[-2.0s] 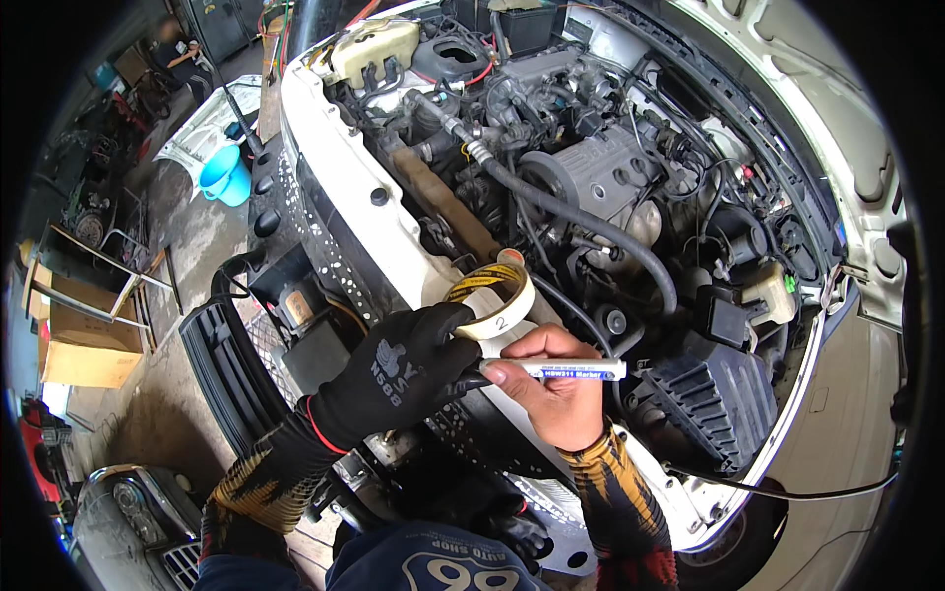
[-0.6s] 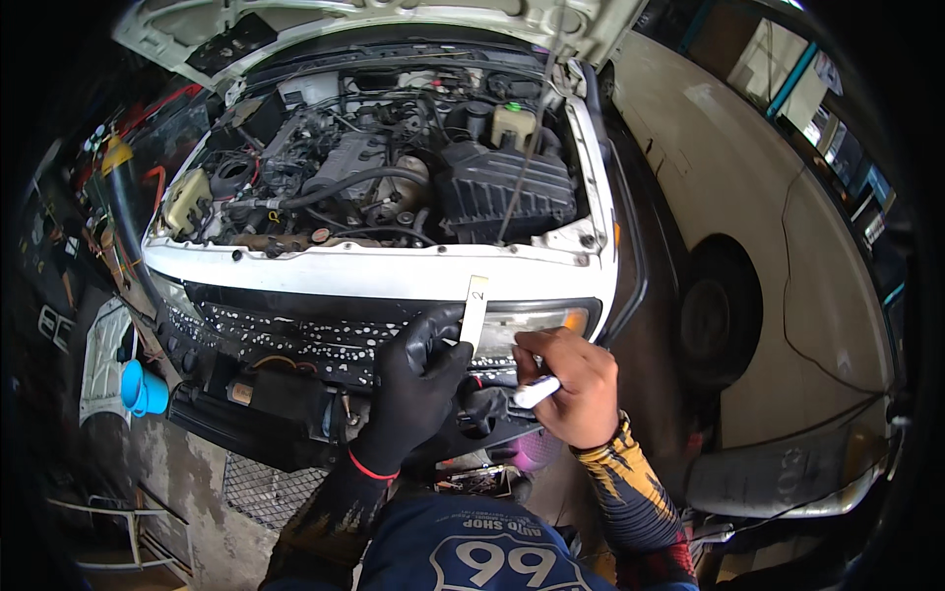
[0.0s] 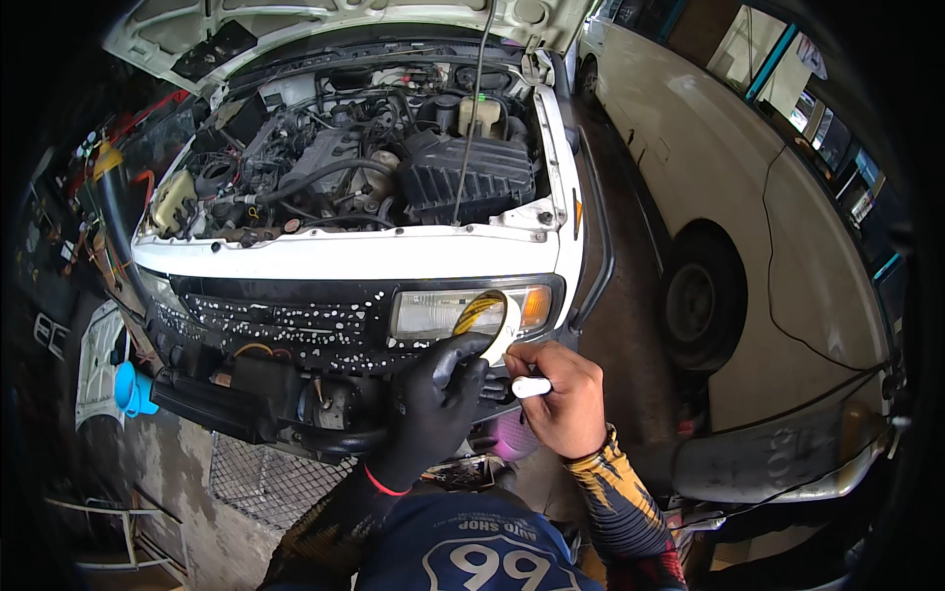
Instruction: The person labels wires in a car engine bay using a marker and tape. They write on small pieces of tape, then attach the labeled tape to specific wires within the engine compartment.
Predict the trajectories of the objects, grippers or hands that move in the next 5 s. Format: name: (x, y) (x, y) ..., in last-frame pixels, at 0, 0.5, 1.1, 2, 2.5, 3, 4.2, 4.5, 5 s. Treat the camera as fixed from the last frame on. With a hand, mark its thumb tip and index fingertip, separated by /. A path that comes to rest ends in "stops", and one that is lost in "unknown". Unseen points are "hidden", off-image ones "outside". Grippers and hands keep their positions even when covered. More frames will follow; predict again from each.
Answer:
roll of masking tape: (486, 328) (417, 322) (345, 302) (361, 275) (330, 247) (340, 244) (340, 327) (343, 330) (355, 289)
white marker pen: (527, 387) (470, 379) (397, 350) (411, 312) (394, 274) (395, 251) (353, 232) (355, 254) (355, 233)
small numbered tape label: hidden hidden hidden hidden hidden hidden (353, 290) (331, 283) (339, 261)
left hand: (479, 368)/(484, 345) (422, 368)/(426, 338) (353, 352)/(353, 313) (366, 316)/(370, 277) (332, 278)/(337, 255) (335, 277)/(344, 252) (346, 326)/(352, 307) (350, 333)/(358, 310) (331, 272)/(342, 265)
right hand: (514, 367)/(518, 362) (460, 364)/(462, 354) (384, 337)/(387, 330) (415, 310)/(423, 287) (382, 273)/(385, 251) (388, 266)/(393, 249) (329, 266)/(330, 257) (348, 293)/(325, 268) (345, 253)/(343, 245)

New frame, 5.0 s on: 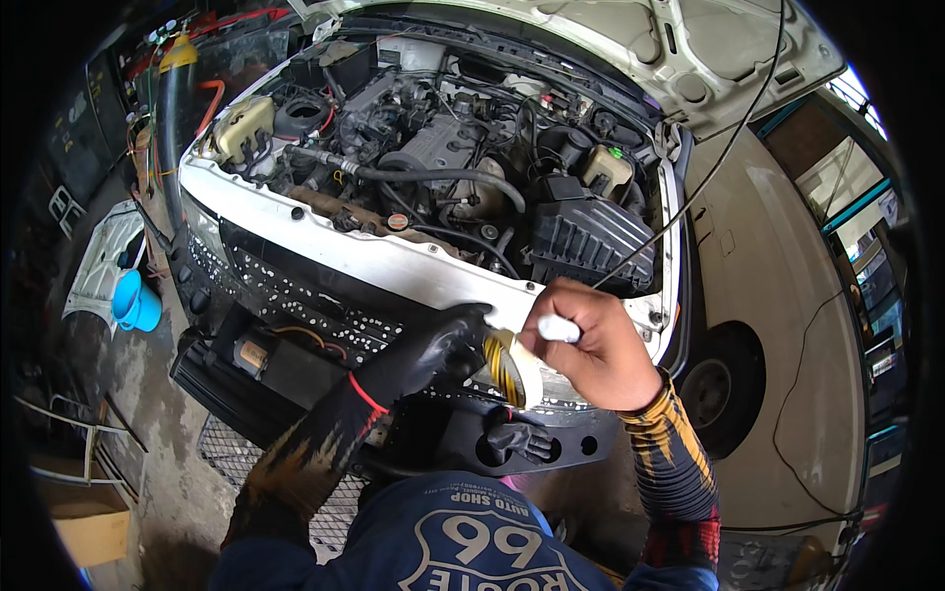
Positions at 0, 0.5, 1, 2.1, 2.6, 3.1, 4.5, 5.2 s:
roll of masking tape: (511, 368) (506, 318) (489, 298) (334, 222) (352, 209) stops
white marker pen: (555, 328) (567, 271) (586, 279) (551, 181) (579, 167) (568, 173) (499, 131) (494, 129)
small numbered tape label: (526, 350) (527, 296) (533, 287) (514, 158) (569, 136) (559, 144) (468, 143) (470, 144)
left hand: (471, 325)/(481, 318) (515, 330)/(519, 323) (492, 315)/(487, 299) (344, 247)/(339, 229) (450, 144)/(451, 132) (448, 160)/(443, 153) (452, 143)/(459, 147) (451, 137)/(457, 139)
right hand: (536, 345)/(536, 334) (540, 286)/(547, 282) (540, 286)/(547, 289) (538, 161)/(530, 165) (570, 144)/(571, 146) (550, 153)/(561, 155) (477, 138)/(478, 140) (480, 136)/(477, 140)

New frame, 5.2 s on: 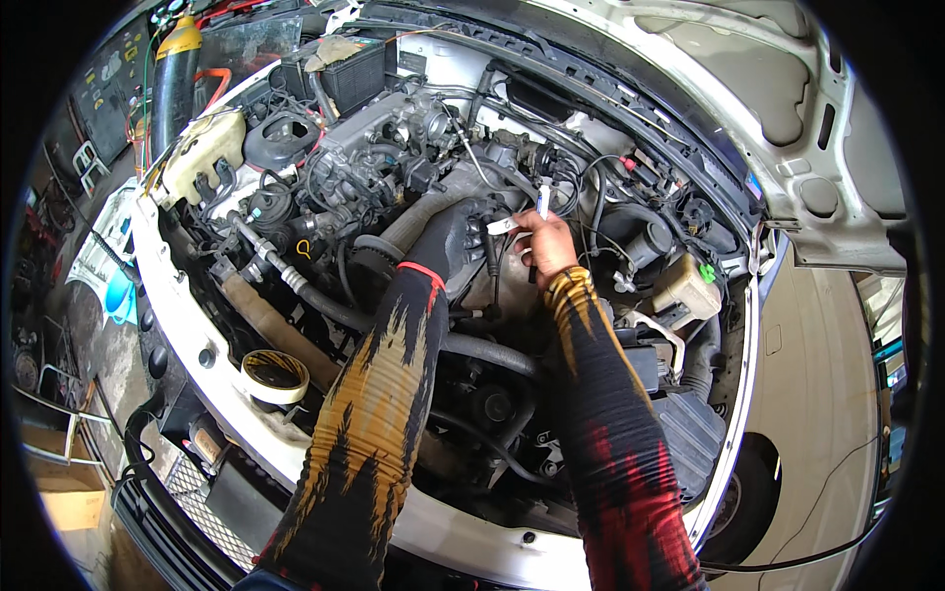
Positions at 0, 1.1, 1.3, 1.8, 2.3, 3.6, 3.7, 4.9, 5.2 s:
white marker pen: (542, 207) (542, 174) (549, 168) (536, 171) (537, 188) (507, 203) stops
small numbered tape label: (501, 226) (526, 212) (531, 209) (519, 220) (495, 191) (486, 221) stops
left hand: (474, 206)/(484, 208) (501, 228)/(506, 225) (492, 211)/(499, 213) (511, 227)/(515, 224) (489, 203)/(496, 201) (462, 200)/(487, 222) (464, 203)/(485, 222) (475, 220)/(476, 216) (475, 220)/(473, 209)
right hand: (518, 216)/(514, 221) (535, 166)/(543, 186) (545, 162)/(540, 200) (529, 166)/(537, 199) (500, 204)/(507, 215) (496, 224)/(494, 227) (496, 224)/(494, 227) (498, 228)/(504, 232) (499, 223)/(506, 227)

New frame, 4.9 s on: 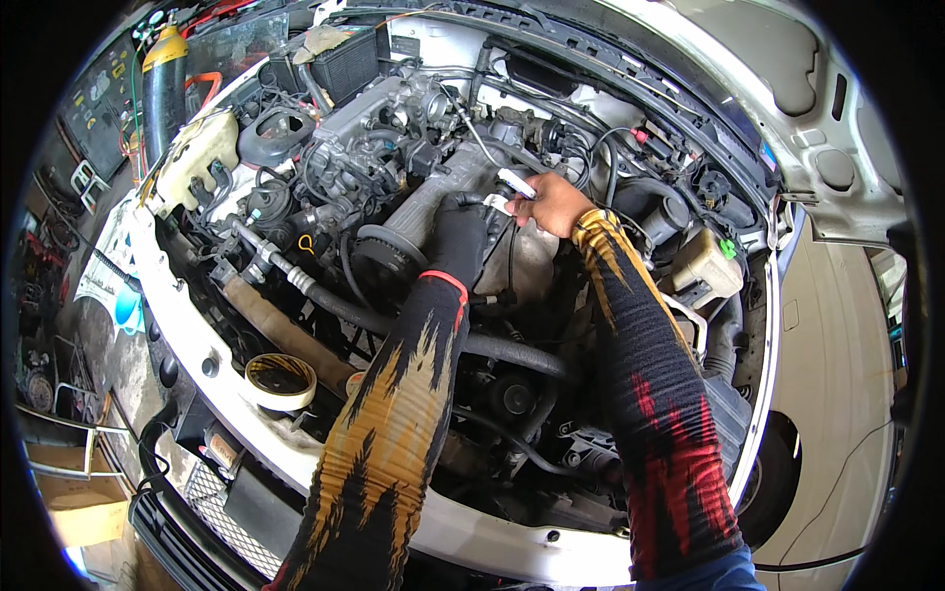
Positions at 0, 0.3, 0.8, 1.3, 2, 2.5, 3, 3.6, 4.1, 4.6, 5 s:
white marker pen: (517, 183) (520, 180) (522, 181) (525, 183) (534, 171) (532, 204) (526, 207) (599, 166) (592, 148) outside outside
left hand: (483, 202)/(484, 197) (483, 201)/(480, 191) (492, 204)/(494, 201) (503, 218)/(501, 210) (497, 211)/(493, 206) (497, 214)/(502, 212) (490, 210)/(494, 209) (508, 189)/(497, 192) (261, 268)/(260, 225) outside outside
right hand: (508, 209)/(514, 213) (509, 204)/(516, 208) (514, 206)/(515, 208) (515, 207)/(518, 209) (511, 195)/(508, 201) (516, 180)/(497, 189) (512, 171)/(499, 198) (594, 139)/(587, 148) (578, 126)/(560, 138) outside unknown

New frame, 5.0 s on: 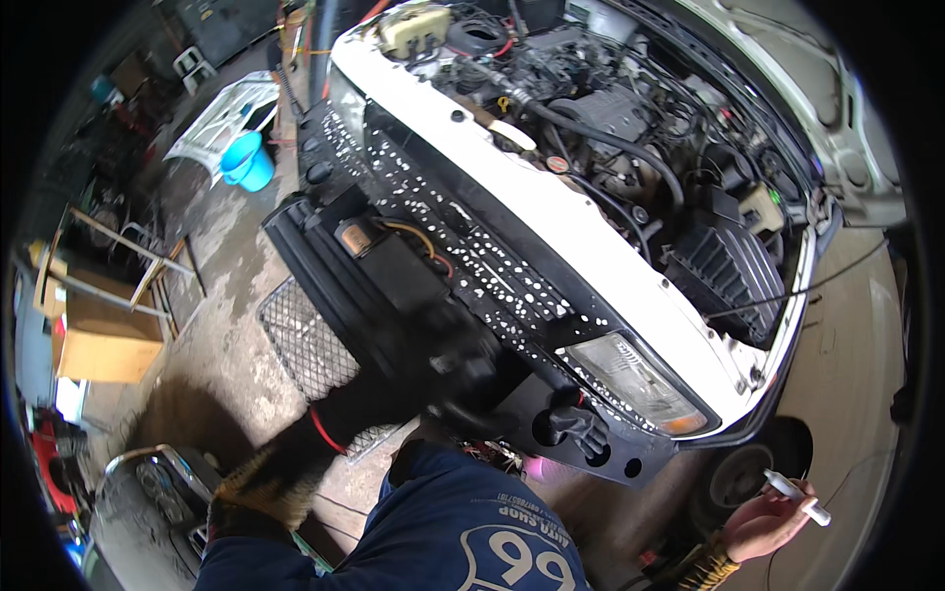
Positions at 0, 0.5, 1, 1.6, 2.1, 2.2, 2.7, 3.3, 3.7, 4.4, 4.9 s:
roll of masking tape: (512, 136) (512, 136) (512, 136) (557, 97) (576, 395) (582, 437) (653, 450) (655, 397) (662, 342) (687, 457) (612, 425)
white marker pen: (794, 496) (696, 570) (652, 577) (678, 524) (627, 462) (638, 476) (670, 442) (700, 412) (691, 339) (717, 430) (721, 482)
left hand: (464, 371)/(482, 348) (462, 203)/(468, 188) (529, 139)/(539, 130) (579, 155)/(594, 133) (528, 382)/(560, 382) (504, 407)/(537, 402) (537, 467)/(551, 449) (588, 419)/(609, 397) (609, 390)/(616, 372) (582, 448)/(596, 439) (538, 468)/(550, 446)
right hand: (806, 501)/(801, 480) (701, 573)/(706, 560) (653, 569)/(661, 564) (667, 504)/(686, 503) (598, 459)/(640, 418) (615, 469)/(643, 439) (636, 445)/(664, 434) (642, 421)/(693, 397) (643, 361)/(683, 325) (672, 453)/(719, 407) (720, 559)/(746, 470)

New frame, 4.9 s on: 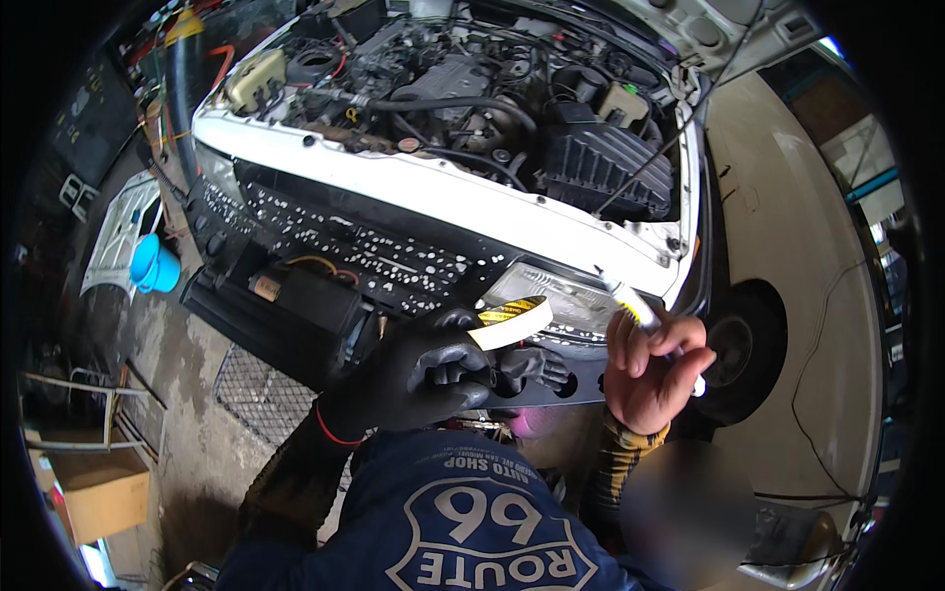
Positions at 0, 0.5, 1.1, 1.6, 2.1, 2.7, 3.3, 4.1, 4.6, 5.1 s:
roll of masking tape: (509, 322) (475, 350) (452, 345) (447, 349) (447, 350) (444, 352) (450, 349) (452, 349) (457, 322) (466, 291)
white marker pen: (647, 325) (604, 383) (559, 395) (553, 397) (550, 401) (548, 401) (557, 396) (562, 398) (583, 391) (538, 377)
left hand: (476, 398)/(476, 373) (439, 424)/(436, 395) (423, 419)/(423, 390) (419, 424)/(417, 394) (412, 426)/(409, 398) (416, 424)/(412, 392) (411, 423)/(411, 397) (424, 420)/(419, 390) (428, 399)/(425, 372) (442, 383)/(449, 348)
right hand: (696, 399)/(669, 304) (547, 379)/(554, 343) (482, 376)/(505, 355) (474, 376)/(500, 358) (468, 378)/(491, 360) (470, 374)/(490, 360) (478, 372)/(499, 358) (487, 372)/(505, 362) (519, 379)/(544, 360) (468, 378)/(485, 358)

